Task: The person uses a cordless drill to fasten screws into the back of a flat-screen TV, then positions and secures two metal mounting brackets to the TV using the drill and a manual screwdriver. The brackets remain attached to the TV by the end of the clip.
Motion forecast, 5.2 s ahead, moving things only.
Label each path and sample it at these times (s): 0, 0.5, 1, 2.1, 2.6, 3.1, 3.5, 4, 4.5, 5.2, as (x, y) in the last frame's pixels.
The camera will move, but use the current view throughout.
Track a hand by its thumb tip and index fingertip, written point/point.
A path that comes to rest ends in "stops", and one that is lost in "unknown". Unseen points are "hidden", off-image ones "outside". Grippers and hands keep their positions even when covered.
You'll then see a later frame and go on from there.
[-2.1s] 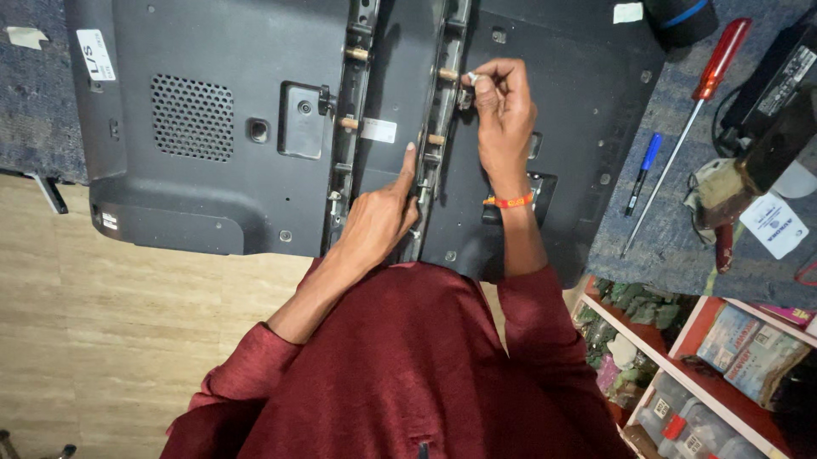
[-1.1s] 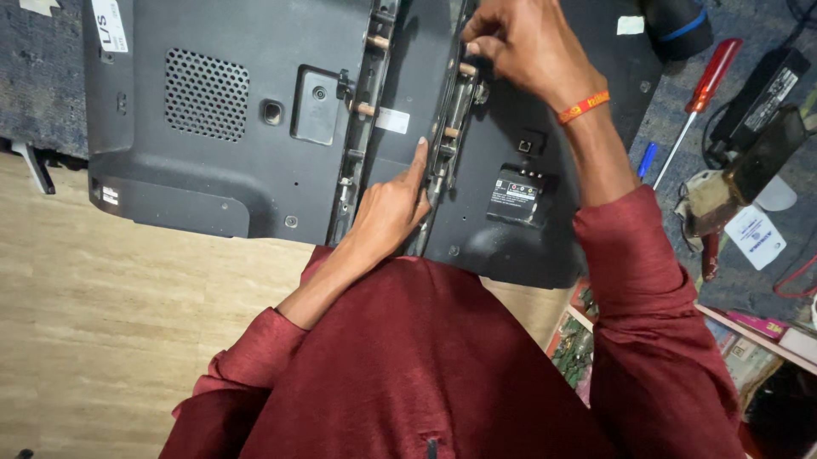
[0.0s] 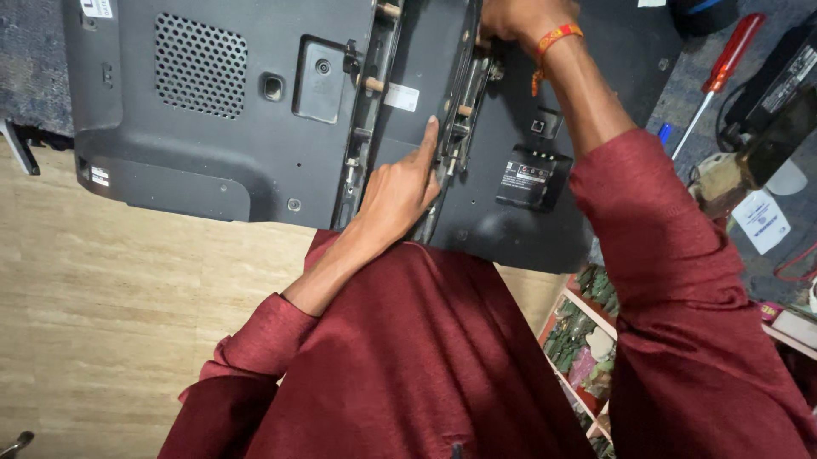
left hand: (431, 181)/(427, 115) (431, 176)/(427, 114) (431, 175)/(427, 115) (431, 171)/(424, 123) (431, 170)/(424, 119) (407, 174)/(408, 144) outside outside outside (256, 124)/(259, 112)
right hand: (478, 26)/(488, 20) (480, 13)/outside (487, 9)/(489, 4) (524, 61)/(522, 53) (519, 66)/(517, 55) (513, 65)/(514, 56) (506, 64)/(507, 57) (505, 65)/(507, 57) (544, 67)/(545, 54) (666, 97)/(679, 99)

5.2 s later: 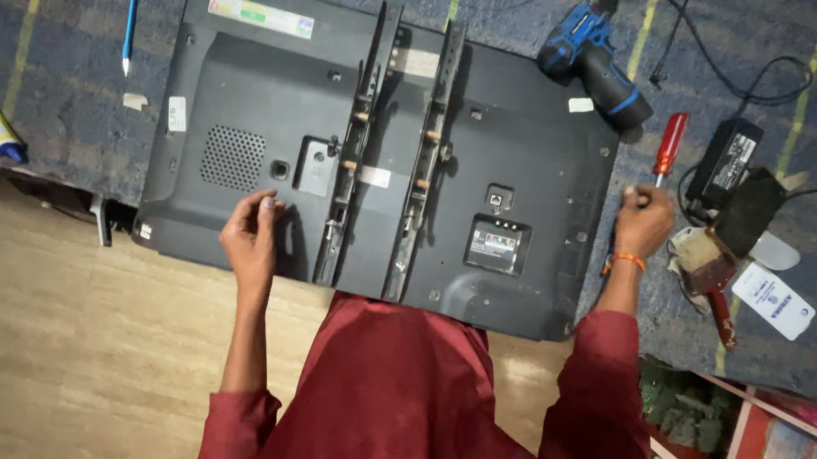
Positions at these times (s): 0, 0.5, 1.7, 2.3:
long red-handled screwdriver: (657, 186) (652, 199) (649, 151) (570, 86)
left hand: (267, 201)/(272, 194) (282, 200)/(284, 193) (298, 204)/(295, 197) (289, 197)/(289, 189)
right hand: (631, 185)/(643, 186) (647, 188)/(660, 187) (780, 97)/(756, 107) (657, 47)/(651, 35)

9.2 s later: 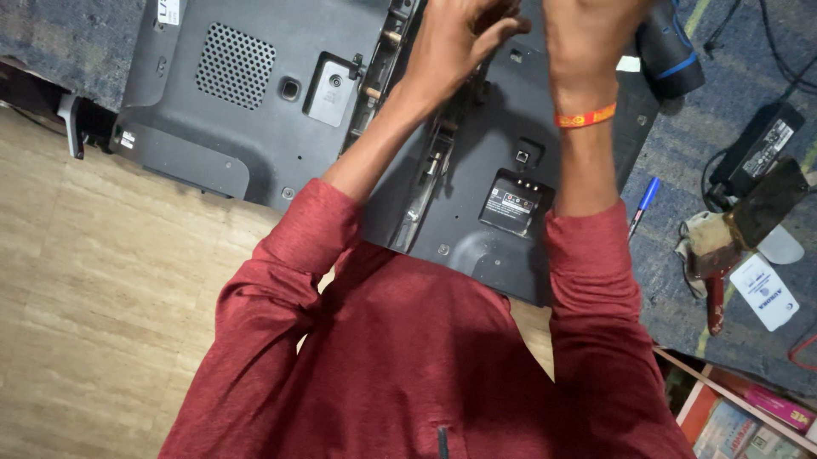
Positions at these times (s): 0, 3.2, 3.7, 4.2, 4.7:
long red-handled screwdriver: hidden (732, 23) (647, 123) (622, 194) (622, 226)
left hand: (518, 23)/(500, 15) (411, 218)/(406, 207) (411, 219)/(409, 211) (400, 219)/(409, 206) (413, 223)/(410, 211)
right hand: outside outside (771, 27)/(723, 42) (697, 157)/(690, 135) (555, 214)/(591, 205)

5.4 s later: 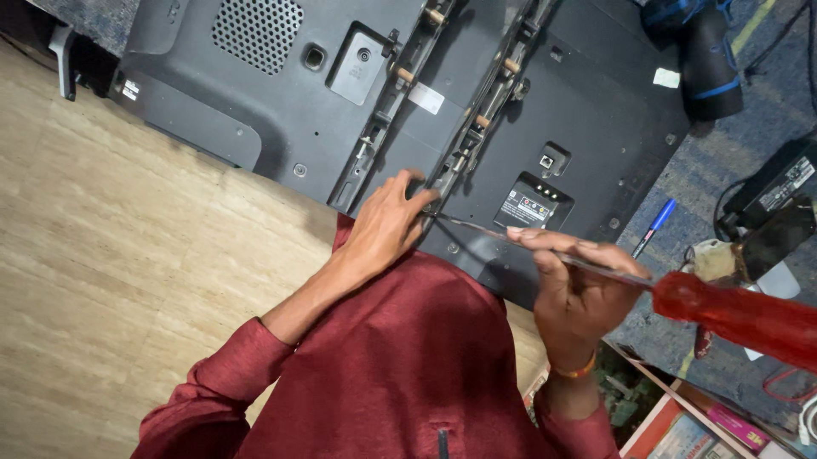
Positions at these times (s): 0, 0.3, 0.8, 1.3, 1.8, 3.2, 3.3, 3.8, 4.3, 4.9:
long red-handled screwdriver: (619, 275) (613, 272) (600, 269) (560, 270) (555, 242) (553, 297) (526, 281) (511, 271) outside outside
left hand: (424, 220)/(433, 195) (425, 216)/(430, 199) (424, 219)/(434, 198) (406, 190)/(427, 172) (409, 179)/(428, 165) (453, 226)/(451, 214) (450, 226)/(450, 209) (410, 166)/(410, 145) outside outside
right hand: (543, 248)/(584, 249) (540, 245)/(583, 244) (526, 245)/(548, 234) (451, 239)/(475, 219) (466, 225)/(484, 208) (716, 329)/(606, 343) (695, 350)/(621, 358) (567, 350)/(600, 313) outside outside

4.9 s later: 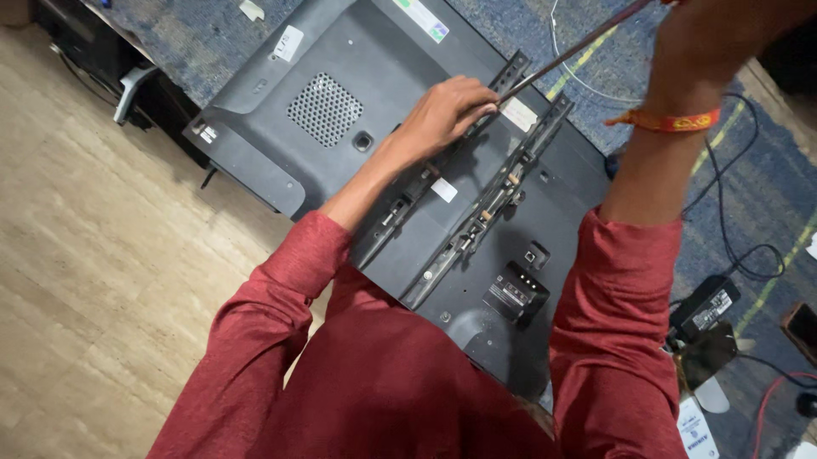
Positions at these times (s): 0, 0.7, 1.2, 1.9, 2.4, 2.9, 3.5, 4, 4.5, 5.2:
long red-handled screwdriver: (613, 22) (590, 38) (611, 30) (588, 26) (572, 28) (558, 8) (560, 9) (701, 53) (741, 105) (577, 249)
left hand: (496, 110)/(497, 99) (487, 120)/(486, 109) (536, 81)/(546, 47) (541, 81)/(519, 70) (525, 87)/(514, 73) (523, 86)/(507, 62) (523, 83)/(505, 71) (462, 165)/(438, 124) (451, 180)/(437, 134) (398, 179)/(409, 133)
right hand: outside outside outside outside (529, 43)/(535, 30) (520, 29)/(530, 15) (525, 47)/(542, 16) (669, 49)/(687, 37) (706, 124)/(707, 114) (558, 251)/(576, 240)

